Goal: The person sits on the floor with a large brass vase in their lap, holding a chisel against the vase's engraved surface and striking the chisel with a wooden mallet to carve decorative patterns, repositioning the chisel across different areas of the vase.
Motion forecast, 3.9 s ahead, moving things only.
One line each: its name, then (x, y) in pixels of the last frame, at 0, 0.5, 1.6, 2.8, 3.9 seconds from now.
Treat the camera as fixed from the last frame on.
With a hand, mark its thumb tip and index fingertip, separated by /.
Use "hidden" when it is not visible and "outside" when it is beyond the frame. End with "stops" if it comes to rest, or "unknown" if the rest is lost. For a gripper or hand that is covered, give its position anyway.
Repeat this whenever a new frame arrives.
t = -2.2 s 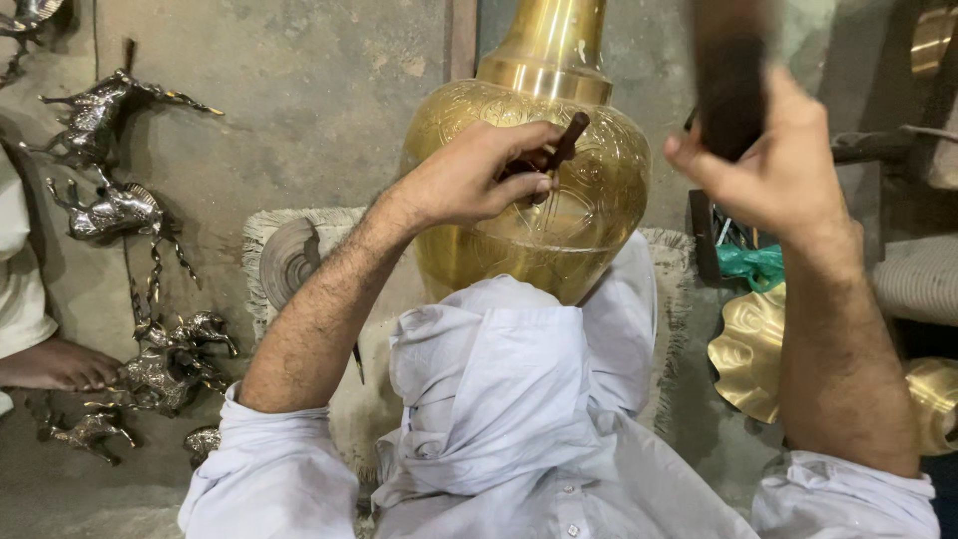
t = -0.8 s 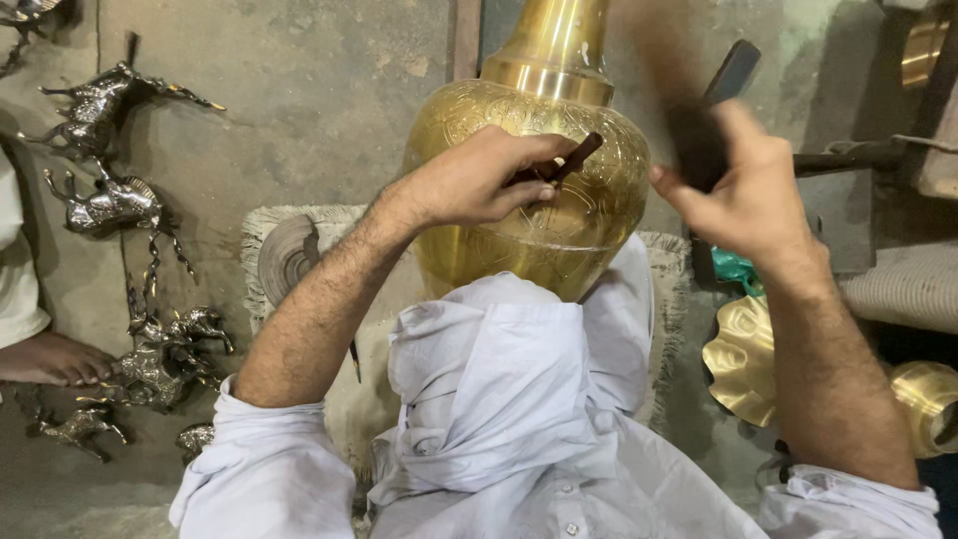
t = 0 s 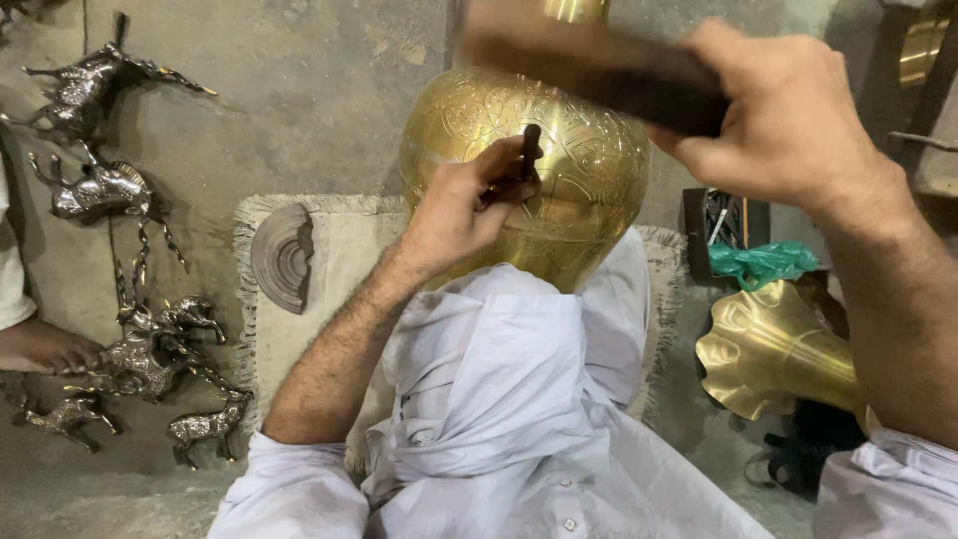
small dark metal chisel: (528, 159) (501, 171) (511, 186) (489, 179) (578, 160)
dark wooden mallet bar: (614, 72) (504, 77) (496, 108) (584, 120) (712, 153)
left hand: (520, 189)/(527, 140) (510, 198)/(507, 166) (519, 209)/(516, 183) (492, 196)/(491, 173) (547, 184)/(593, 146)
right hand: (657, 121)/(685, 82) (609, 116)/(612, 55) (629, 126)/(613, 96) (669, 161)/(680, 113) (678, 220)/(708, 199)

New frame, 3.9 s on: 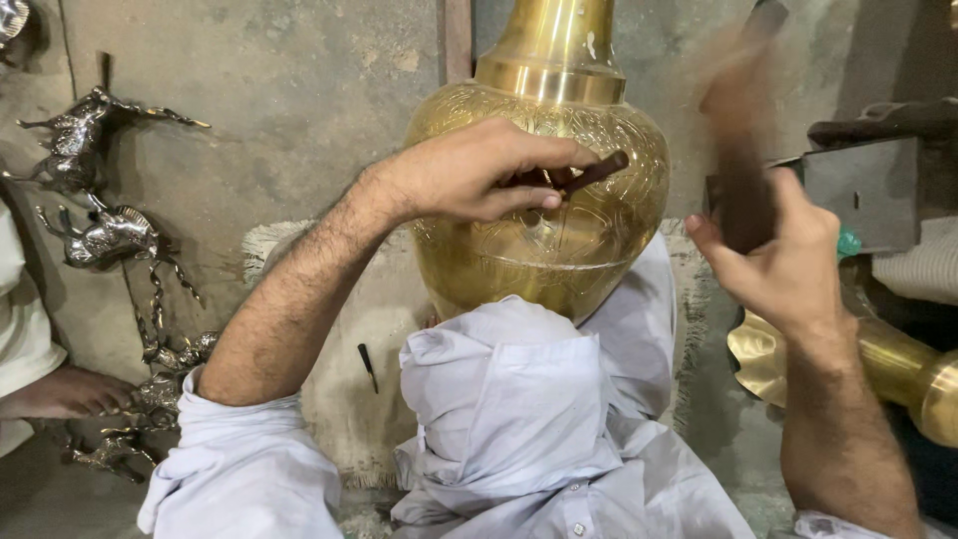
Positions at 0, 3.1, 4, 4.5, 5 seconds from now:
small dark metal chisel: (590, 177) (504, 161) (589, 179) (589, 173) (538, 158)
dark wooden mallet bar: (739, 150) (510, 53) (671, 152) (673, 138) (609, 84)
left hand: (557, 205)/(605, 161) (517, 192)/(512, 163) (564, 209)/(609, 161) (563, 209)/(595, 166) (538, 198)/(532, 157)
right hand: (704, 224)/(736, 201) (641, 104)/(620, 44) (693, 191)/(736, 168) (698, 184)/(725, 164) (679, 125)/(690, 63)

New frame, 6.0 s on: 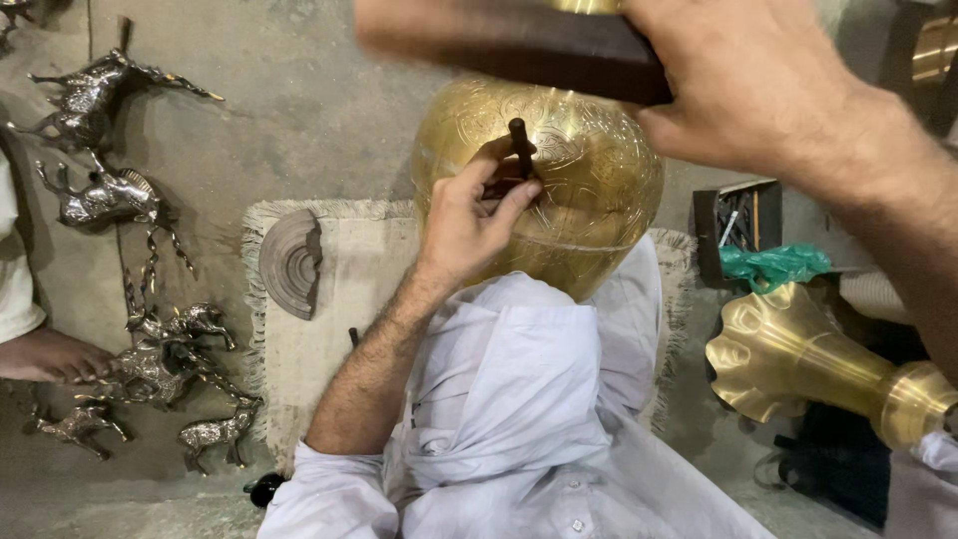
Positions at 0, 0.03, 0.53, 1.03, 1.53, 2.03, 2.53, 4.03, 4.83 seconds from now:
small dark metal chisel: (524, 156) (522, 157) (523, 168) (484, 172) (491, 184) (488, 193) (492, 183) (550, 147) (606, 198)
dark wooden mallet bar: (536, 45) (530, 37) (529, 113) (517, 85) (609, 107) (577, 110) (525, 113) (609, 83) (723, 204)
left hand: (532, 187)/(519, 148) (532, 187)/(518, 146) (527, 195)/(517, 153) (510, 187)/(492, 165) (518, 194)/(496, 177) (507, 199)/(489, 179) (509, 193)/(494, 177) (546, 177)/(550, 129) (569, 212)/(622, 195)
right hand: (643, 110)/(643, 51) (646, 110)/(645, 49) (637, 111)/(611, 64) (643, 96)/(623, 47) (719, 133)/(710, 81) unknown

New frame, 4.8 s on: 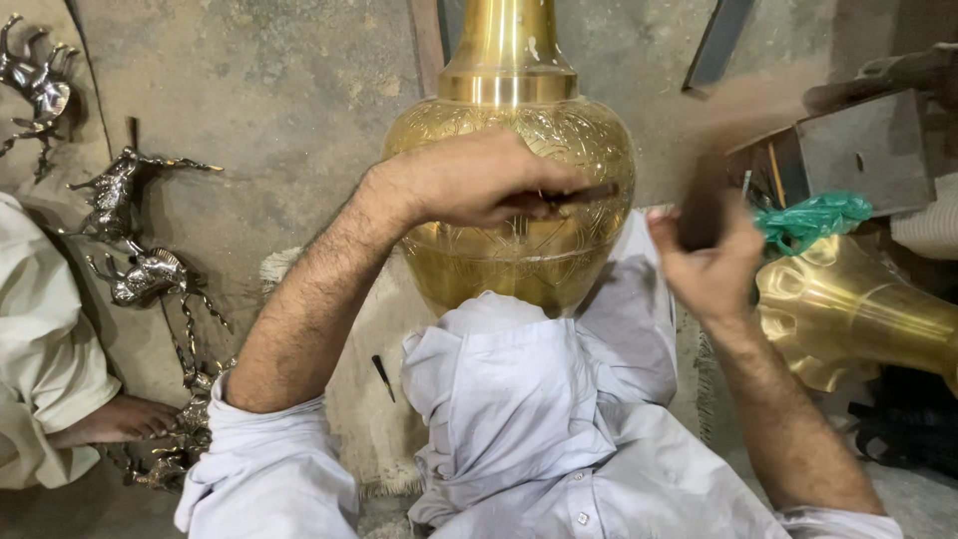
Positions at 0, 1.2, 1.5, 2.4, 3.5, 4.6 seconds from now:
small dark metal chisel: (576, 196) (553, 157) (531, 151) (471, 221) (520, 158) (522, 161)
dark wooden mallet bar: (716, 172) (709, 89) (599, 79) (439, 185) (626, 58) (600, 55)
left hand: (542, 217)/(592, 190) (533, 194)/(559, 142) (523, 185)/(527, 142) (492, 214)/(475, 194) (520, 196)/(516, 156) (518, 200)/(519, 164)
right hand: (658, 218)/(689, 202) (668, 176)/(702, 148) (662, 134)/(693, 83) (530, 126)/(518, 86) (641, 138)/(662, 84) (640, 138)/(665, 92)

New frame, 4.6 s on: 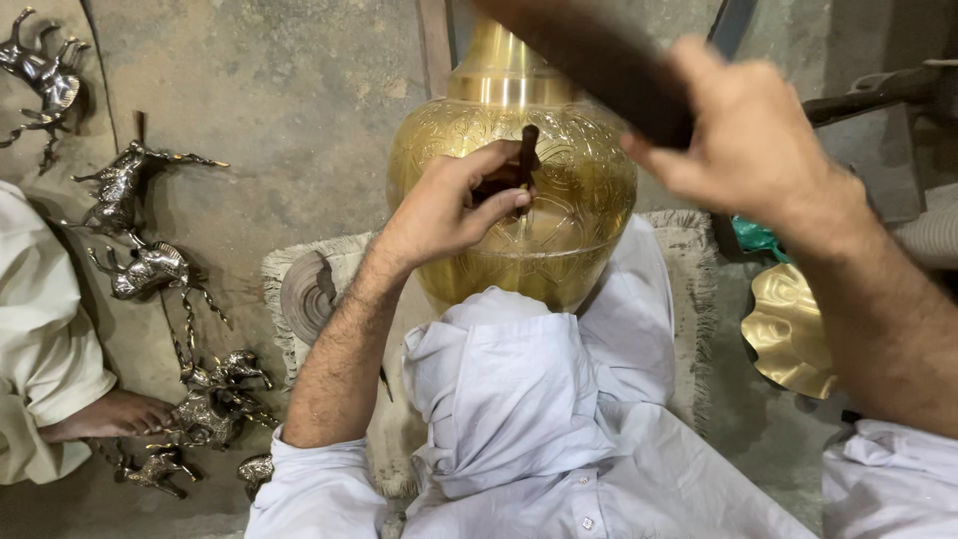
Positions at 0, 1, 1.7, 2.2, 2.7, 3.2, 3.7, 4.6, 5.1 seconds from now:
small dark metal chisel: (527, 162) (479, 169) (483, 186) (499, 175) (504, 171) (513, 168) (521, 171) (502, 165) (509, 160)
dark wooden mallet bar: (606, 60) (685, 156) (504, 64) (484, 66) (523, 46) (570, 45) (580, 68) (611, 121) (558, 38)
left hand: (523, 199)/(524, 164) (489, 201)/(488, 155) (497, 207)/(471, 167) (509, 204)/(491, 164) (511, 202)/(498, 164) (518, 203)/(507, 154) (523, 204)/(518, 162) (508, 196)/(501, 140) (514, 194)/(506, 144)
right hand: (644, 141)/(668, 96) (647, 238)/(670, 204) (607, 117)/(596, 53) (576, 117)/(574, 60) (592, 123)/(595, 63) (610, 121)/(608, 61) (625, 122)/(639, 80) (650, 145)/(659, 107) (600, 113)/(604, 50)

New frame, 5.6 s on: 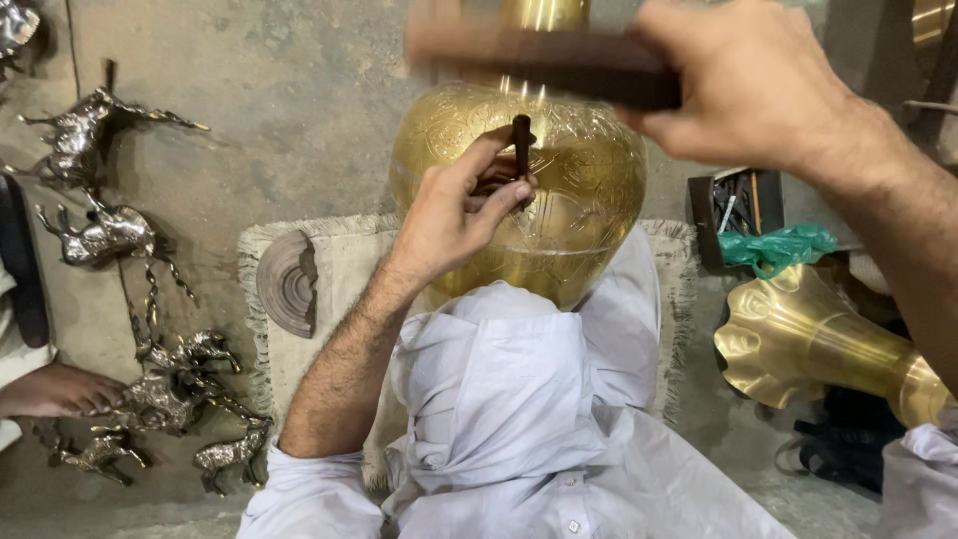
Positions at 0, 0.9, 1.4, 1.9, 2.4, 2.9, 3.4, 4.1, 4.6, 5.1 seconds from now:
small dark metal chisel: (522, 154) (504, 169) (498, 171) (479, 172) (544, 138) (544, 147) (546, 152) (581, 169) (595, 222) (488, 159)
dark wooden mallet bar: (566, 64) (554, 100) (562, 96) (574, 75) (636, 168) (646, 175) (686, 85) (725, 129) (697, 254) (616, 150)
left hand: (525, 188)/(519, 136) (517, 197)/(495, 159) (513, 197)/(492, 164) (494, 189)/(469, 152) (543, 178)/(550, 114) (541, 187)/(549, 126) (540, 189)/(543, 137) (556, 203)/(590, 148) (558, 228)/(601, 213) (497, 185)/(488, 144)
right hand: (621, 113)/(617, 35) (616, 99)/(617, 48) (624, 106)/(628, 59) (661, 118)/(671, 55) (652, 228)/(678, 195) (662, 231)/(690, 192) (670, 133)/(694, 78) (666, 181)/(703, 166) (662, 255)/(702, 236) (663, 191)/(680, 156)

